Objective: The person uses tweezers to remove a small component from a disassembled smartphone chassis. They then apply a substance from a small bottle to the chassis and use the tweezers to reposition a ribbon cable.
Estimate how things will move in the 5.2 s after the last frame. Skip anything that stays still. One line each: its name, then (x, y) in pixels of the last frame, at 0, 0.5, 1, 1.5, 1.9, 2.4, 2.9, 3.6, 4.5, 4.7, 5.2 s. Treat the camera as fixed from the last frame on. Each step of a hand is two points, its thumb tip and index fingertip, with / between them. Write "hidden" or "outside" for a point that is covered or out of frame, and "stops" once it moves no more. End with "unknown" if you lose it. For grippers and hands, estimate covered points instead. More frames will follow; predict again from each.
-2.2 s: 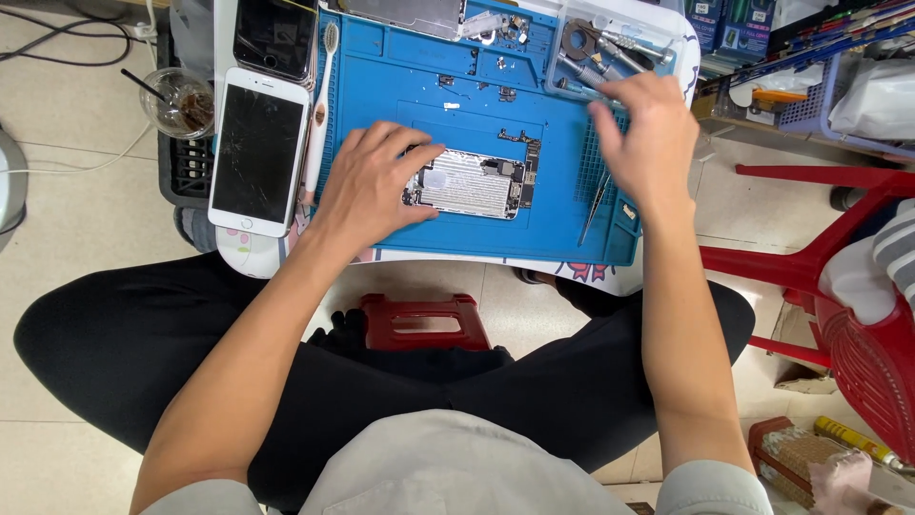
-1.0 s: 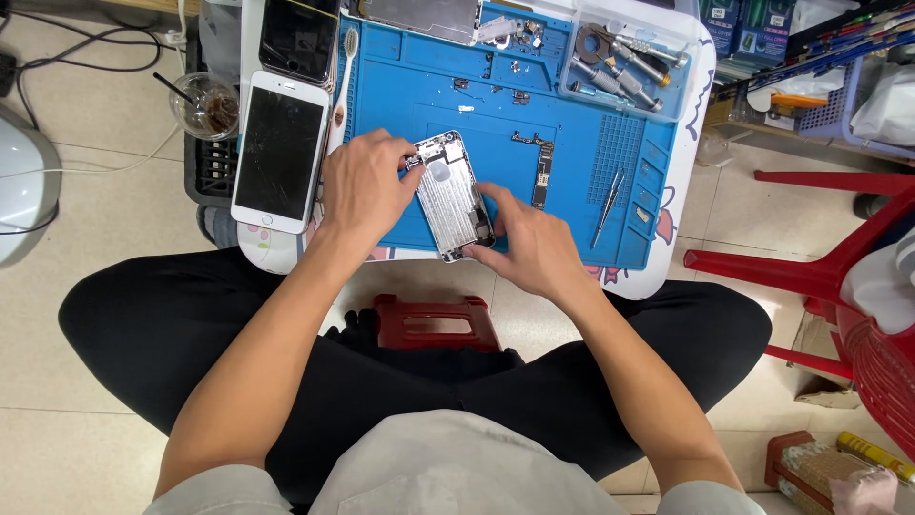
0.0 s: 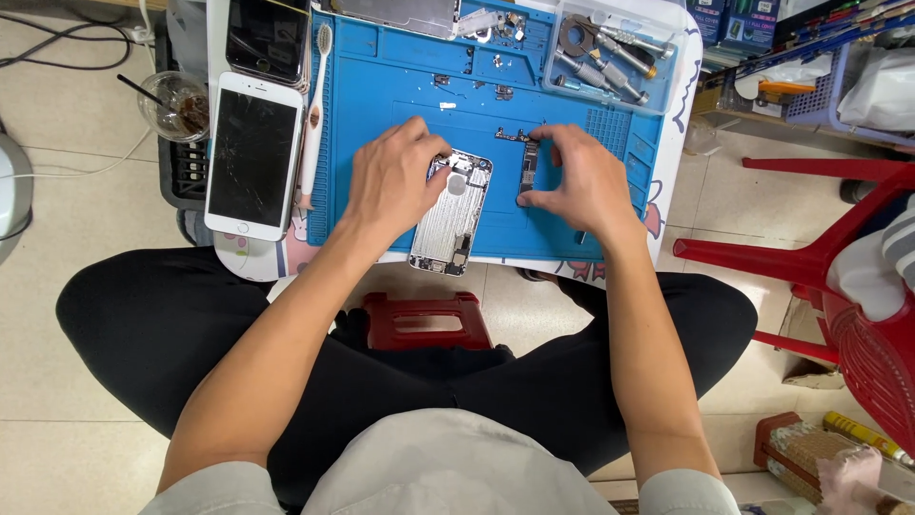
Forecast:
black L-shaped logic board: (529, 167) (524, 180) (509, 189) (508, 187) (502, 182) (481, 194) (476, 200) stops
left hand: (441, 171)/(445, 160) (491, 193)/(491, 168) (500, 181)/(505, 166) (485, 181)/(490, 167) (442, 171)/(446, 159) (447, 165)/(445, 164) (442, 165)/(440, 165) (439, 166)/(438, 166) (426, 167)/(428, 174) (446, 183)/(435, 173) (449, 186)/(436, 172)
right hand: (526, 202)/(536, 136) (529, 179)/(536, 154) (510, 188)/(518, 162) (513, 182)/(522, 157) (509, 169)/(516, 147) (487, 176)/(495, 160) (479, 186)/(485, 170) (480, 185)/(483, 169) (468, 213)/(484, 168) (465, 214)/(483, 175) (461, 223)/(485, 169)

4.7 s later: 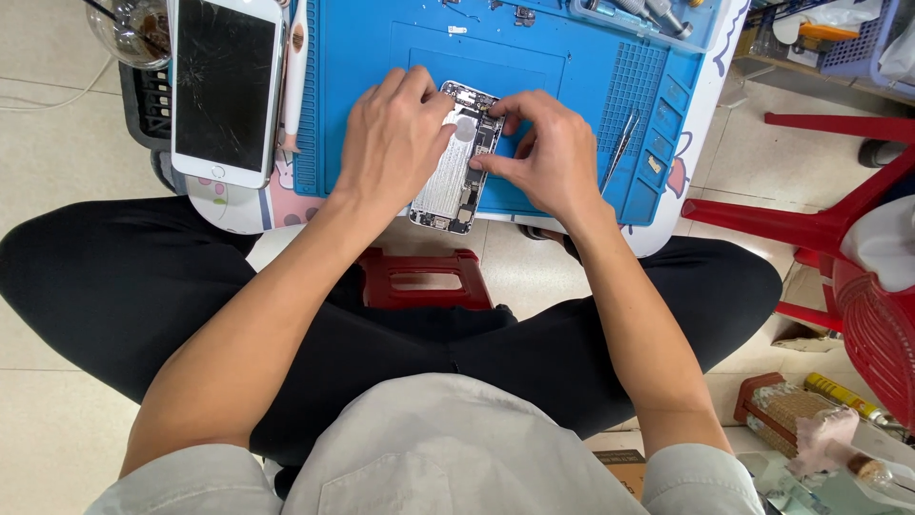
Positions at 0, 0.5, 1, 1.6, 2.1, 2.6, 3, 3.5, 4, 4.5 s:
left hand: (449, 127)/(438, 114) (453, 131)/(439, 114) (454, 133)/(440, 111) (453, 131)/(440, 111) (452, 130)/(439, 112) (454, 133)/(436, 115) (454, 133)/(438, 112) (454, 134)/(440, 111) (451, 133)/(458, 78) (451, 133)/(454, 88)
right hand: (470, 164)/(493, 118) (466, 175)/(496, 111) (469, 176)/(499, 112) (476, 184)/(499, 114) (468, 152)/(499, 112) (464, 155)/(499, 112) (475, 149)/(498, 115) (472, 141)/(497, 115) stops

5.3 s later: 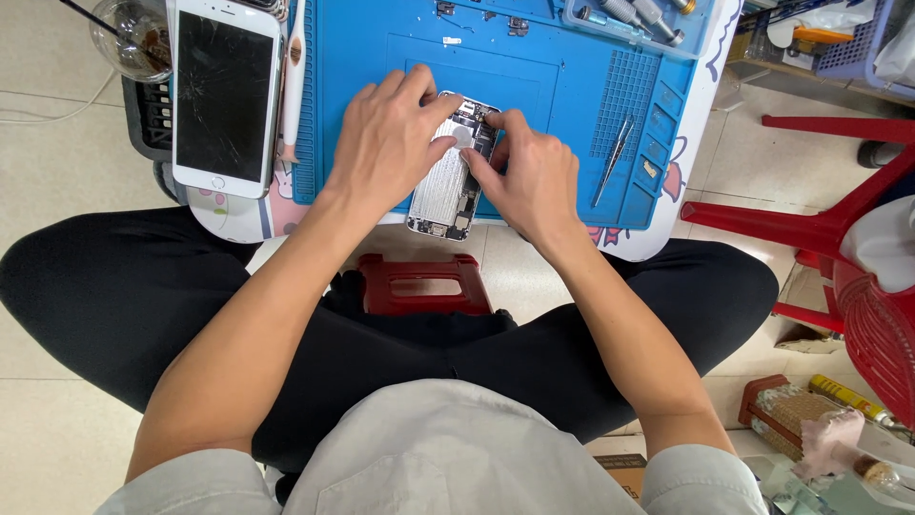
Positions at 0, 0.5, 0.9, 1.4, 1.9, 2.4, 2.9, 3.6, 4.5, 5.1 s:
curved metal tweezers: (612, 160) (612, 160) (612, 160) (612, 160) (612, 160) (615, 152) (614, 140) (508, 147) (506, 143) (506, 139)
left hand: (450, 142)/(451, 100) (451, 140)/(444, 109) (450, 140)/(440, 107) (446, 145)/(434, 116) (446, 152)/(443, 120) (447, 152)/(452, 104) stops
right hand: (468, 150)/(490, 124) (468, 152)/(483, 127) (468, 151)/(485, 127) (473, 148)/(481, 126) (477, 143)/(485, 122) (603, 160)/(626, 166) (605, 144)/(611, 158) (510, 141)/(504, 153) (507, 141)/(506, 145) (512, 140)/(513, 143)

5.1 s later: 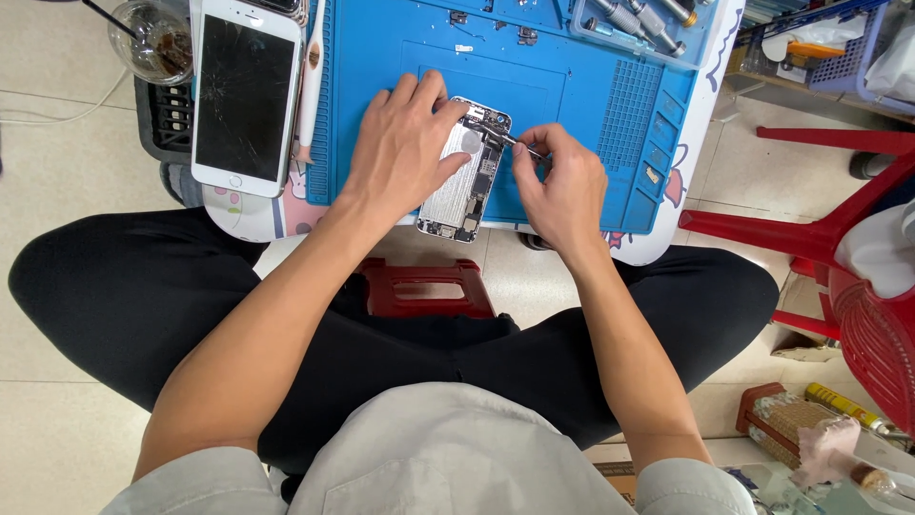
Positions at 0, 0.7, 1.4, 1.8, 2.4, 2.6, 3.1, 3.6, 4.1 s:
curved metal tweezers: (516, 143) (534, 136) (507, 105) (507, 96) (502, 91) (501, 93) (498, 95) (494, 99) (502, 94)
left hand: (467, 156)/(458, 109) (466, 156)/(456, 109) (468, 156)/(457, 111) (466, 156)/(458, 110) (466, 157)/(452, 113) (466, 158)/(449, 115) (463, 158)/(445, 121) (463, 159)/(451, 134) (461, 160)/(455, 133)
right hand: (521, 145)/(522, 147) (533, 133)/(530, 141) (478, 113)/(483, 109) (474, 109)/(483, 111) (472, 108)/(484, 112) (473, 109)/(485, 113) (475, 110)/(485, 109) stops

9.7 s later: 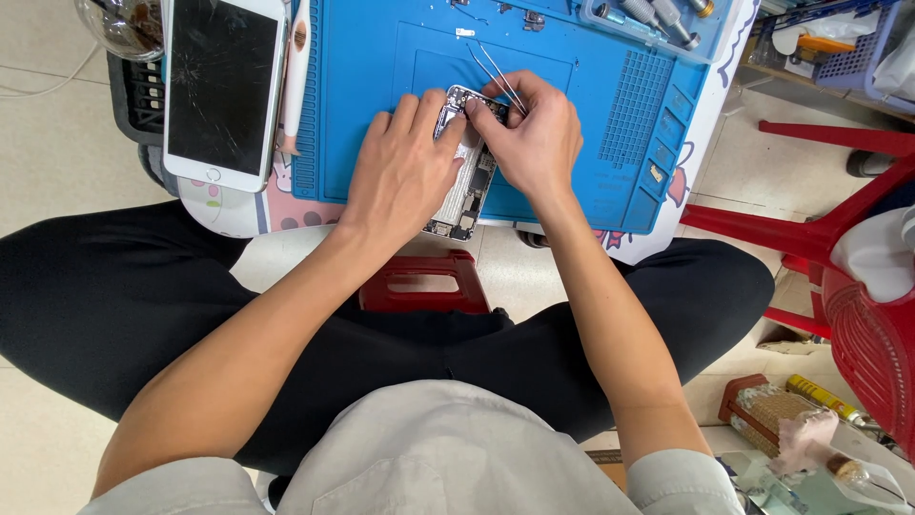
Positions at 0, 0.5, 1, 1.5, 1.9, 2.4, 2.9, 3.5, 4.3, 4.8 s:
curved metal tweezers: (502, 82) (510, 81) (504, 84) (505, 81) (502, 83) (505, 80) (506, 79) (503, 76) (500, 84) (617, 117)
right hand: (478, 101)/(487, 102) (481, 102)/(486, 102) (480, 102)/(487, 102) (480, 101)/(486, 103) (478, 101)/(487, 102) (471, 98)/(484, 102) (468, 99)/(487, 102) (471, 97)/(484, 102) (470, 112)/(485, 105) (617, 121)/(597, 109)

